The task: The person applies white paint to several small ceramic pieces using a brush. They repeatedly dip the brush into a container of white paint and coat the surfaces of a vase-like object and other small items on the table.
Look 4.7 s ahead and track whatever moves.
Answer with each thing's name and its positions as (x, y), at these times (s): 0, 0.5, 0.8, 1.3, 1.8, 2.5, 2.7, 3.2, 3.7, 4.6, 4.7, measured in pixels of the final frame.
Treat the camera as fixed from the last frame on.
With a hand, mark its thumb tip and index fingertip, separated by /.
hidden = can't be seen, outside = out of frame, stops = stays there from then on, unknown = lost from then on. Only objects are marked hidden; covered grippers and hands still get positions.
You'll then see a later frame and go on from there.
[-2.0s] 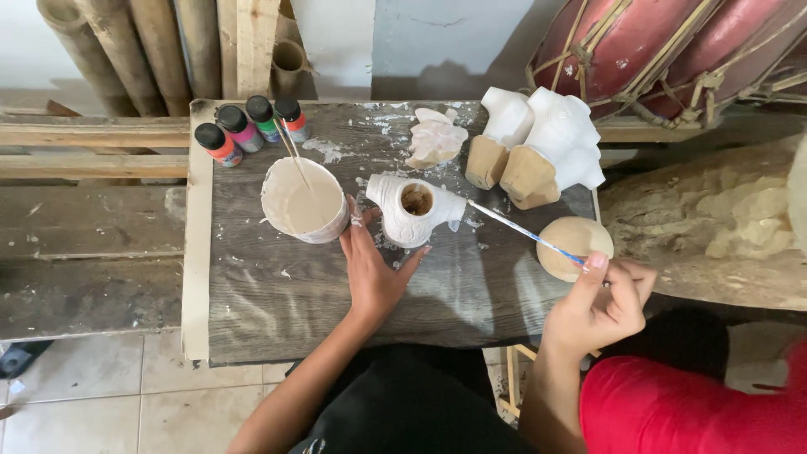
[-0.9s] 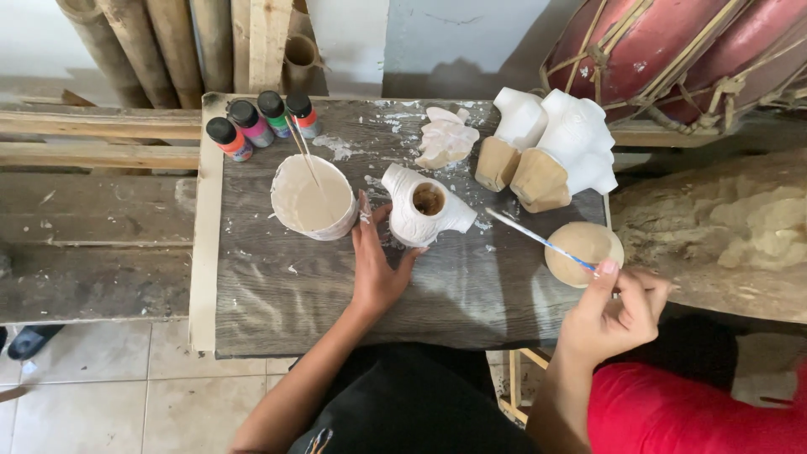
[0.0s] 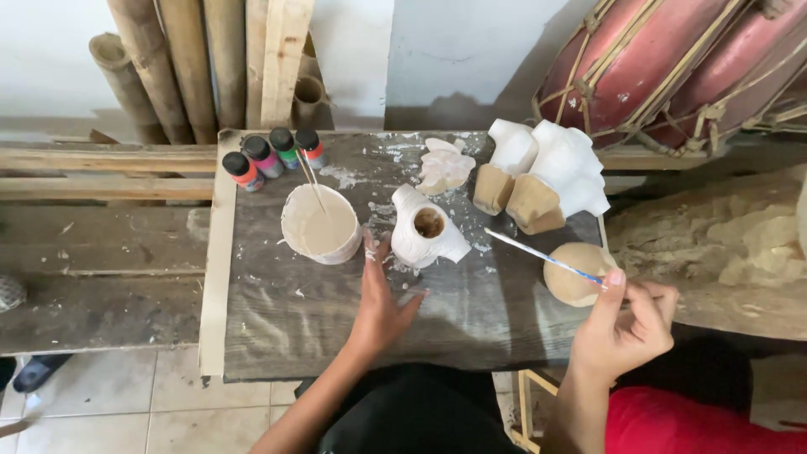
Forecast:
thin blue and white paintbrush: (547, 257) (565, 257) (575, 260) (577, 257) (580, 260) (569, 268) (563, 268) (557, 266) (558, 263) (523, 269) (512, 270)
white hollow torso-shaped figure: (426, 231) (434, 234) (449, 244) (453, 242) (450, 245) (416, 243) (418, 240) (417, 230) (416, 215) (419, 220) (418, 222)
left hand: (427, 289)/(368, 250) (426, 248)/(416, 253) (406, 203)/(417, 227) (418, 224)/(429, 215) (419, 216)/(425, 212) (405, 200)/(403, 218) (398, 195)/(403, 219) (391, 198)/(391, 225) (411, 188)/(396, 191) (414, 176)/(399, 193) (414, 176)/(402, 192)
right hand: (618, 270)/(604, 277) (643, 277)/(622, 290) (653, 280)/(633, 293) (655, 274)/(632, 294) (653, 277)/(635, 293) (638, 286)/(624, 293) (632, 284)/(619, 292) (625, 281)/(611, 289) (628, 278)/(615, 286) (593, 277)/(583, 294) (581, 278)/(570, 290)

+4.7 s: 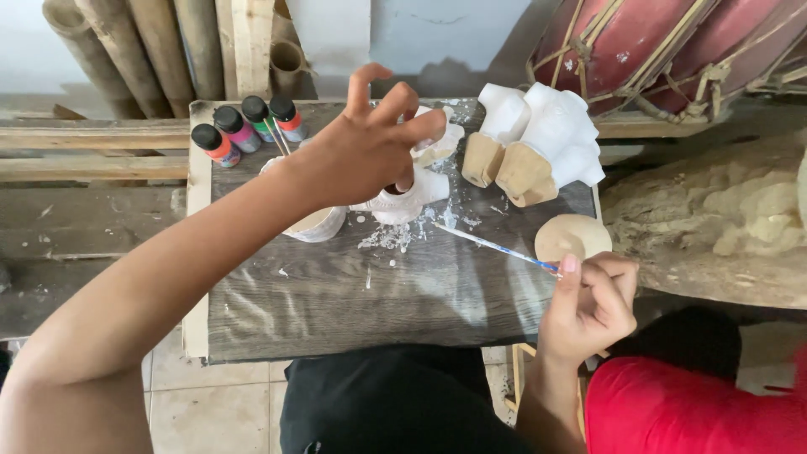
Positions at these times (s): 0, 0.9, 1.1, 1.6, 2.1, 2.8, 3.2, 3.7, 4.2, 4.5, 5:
thin blue and white paintbrush: (499, 247) (497, 240) (501, 244) (513, 243) (512, 245) (510, 251) (509, 245) (321, 176) (287, 203) (287, 205) (292, 167)
white hollow torso-shaped figure: (402, 198) (400, 206) (399, 208) (402, 209) (401, 205) (401, 208) (369, 210) stops
left hand: (396, 148)/(383, 166) (399, 171)/(383, 187) (365, 170)/(382, 203) (365, 172)/(369, 201) (376, 168)/(372, 189) (373, 163)/(366, 187) (371, 172)/(360, 188) (271, 205)/(268, 168) (286, 250)/(223, 191) (302, 254)/(226, 189) (320, 253)/(244, 181)
right hand: (571, 255)/(559, 268) (566, 244)/(557, 260) (574, 249)/(561, 264) (586, 260)/(576, 272) (583, 260)/(574, 270) (577, 265)/(565, 273) (588, 255)/(577, 268) (316, 172)/(340, 164) (288, 200)/(295, 199) (287, 199)/(297, 201) (302, 146)/(297, 157)

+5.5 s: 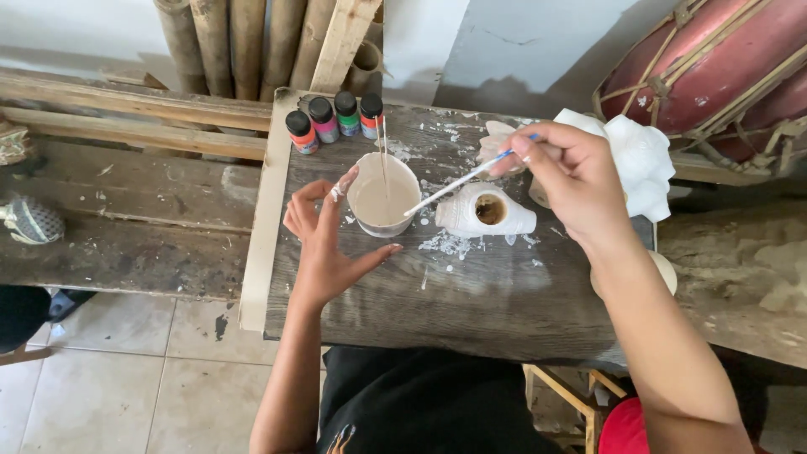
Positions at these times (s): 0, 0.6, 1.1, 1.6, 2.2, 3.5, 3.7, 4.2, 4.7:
thin blue and white paintbrush: (470, 175) (524, 209) (530, 222) (510, 242) (507, 241) (514, 231) (509, 224) (510, 245) (522, 249)
left hand: (399, 249)/(352, 171) (415, 250)/(379, 179) (442, 269)/(417, 230) (432, 268)/(434, 223) (423, 269)/(436, 226) stops
right hand: (514, 142)/(498, 145) (574, 197)/(560, 200) (575, 221)/(559, 227) (557, 250)/(544, 251) (558, 249)/(534, 253) (563, 242)/(544, 243) (559, 237)/(540, 238) (564, 258)/(539, 259) (579, 266)/(551, 268)

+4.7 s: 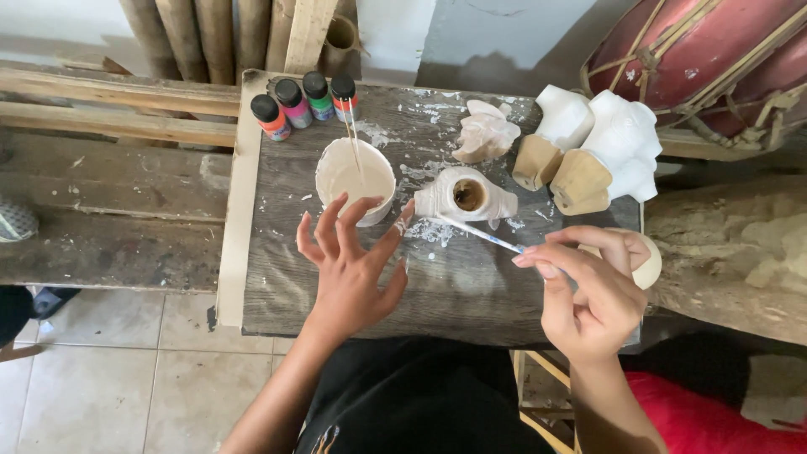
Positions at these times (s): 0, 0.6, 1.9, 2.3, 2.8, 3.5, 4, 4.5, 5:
thin blue and white paintbrush: (494, 240) (483, 235) (447, 267) (460, 260) (461, 253) (443, 259) (453, 248) (452, 228) (473, 253)
left hand: (399, 267)/(412, 217) (395, 265)/(412, 213) (391, 264)/(409, 211) (388, 261)/(406, 220) (392, 259)/(406, 216) (389, 254)/(397, 225) (388, 255)/(394, 230) (386, 254)/(396, 225) (383, 258)/(406, 212)
right hand: (553, 256)/(526, 259) (538, 255)/(514, 255) (473, 309)/(465, 302) (497, 301)/(481, 298) (510, 289)/(487, 284) (473, 294)/(465, 290) (485, 283)/(475, 278) (489, 254)/(477, 252) (533, 282)/(501, 282)

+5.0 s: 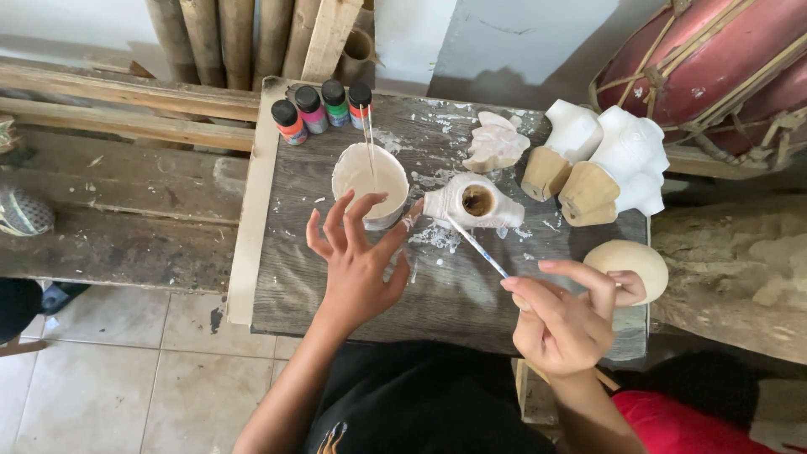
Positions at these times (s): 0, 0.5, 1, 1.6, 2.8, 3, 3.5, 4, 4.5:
thin blue and white paintbrush: (484, 253) (491, 247) (484, 219) (411, 168) (427, 170) (454, 172) (529, 239) (529, 280) (503, 275)
white hollow torso-shaped figure: (473, 204) (477, 207) (475, 206) (464, 213) (464, 213) (464, 213) (464, 213) (464, 213) (493, 207)
left hand: (395, 259)/(419, 214) (398, 257)/(409, 229) (399, 256)/(408, 229) (384, 246)/(334, 190) (397, 244)/(339, 188) (402, 245)/(339, 185) (412, 245)/(345, 180) (413, 246)/(370, 191) (427, 245)/(454, 203)
right hand: (542, 283)/(511, 282) (528, 283)/(511, 275) (512, 226)/(498, 229) (423, 156)/(414, 164) (463, 145)/(450, 153) (510, 145)/(492, 151) (610, 254)/(594, 252) (573, 314)/(562, 302) (542, 323)/(530, 305)

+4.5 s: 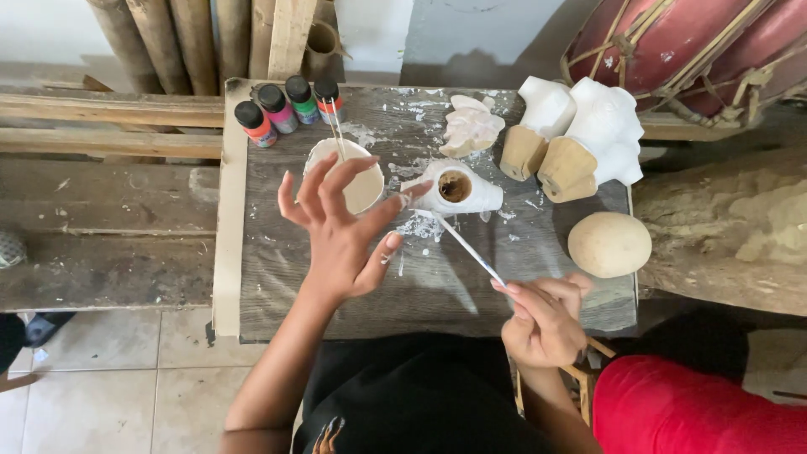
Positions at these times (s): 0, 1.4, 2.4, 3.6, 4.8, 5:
thin blue and white paintbrush: (479, 259) (483, 251) (460, 211) (474, 193) (492, 187) (489, 196)
white hollow torso-shaped figure: (451, 190) (465, 181) (441, 171) (451, 155) (456, 157) (457, 155)
left hand: (396, 236)/(422, 190) (454, 187)/(437, 192) (500, 113)/(439, 120) (528, 83)/(492, 94) (524, 86)/(469, 76) (523, 84)/(468, 71)
right hand: (522, 302)/(509, 286) (531, 295)/(520, 283) (506, 253)/(488, 241) (522, 226)/(497, 222) (544, 231)/(515, 217) (542, 238)/(513, 227)

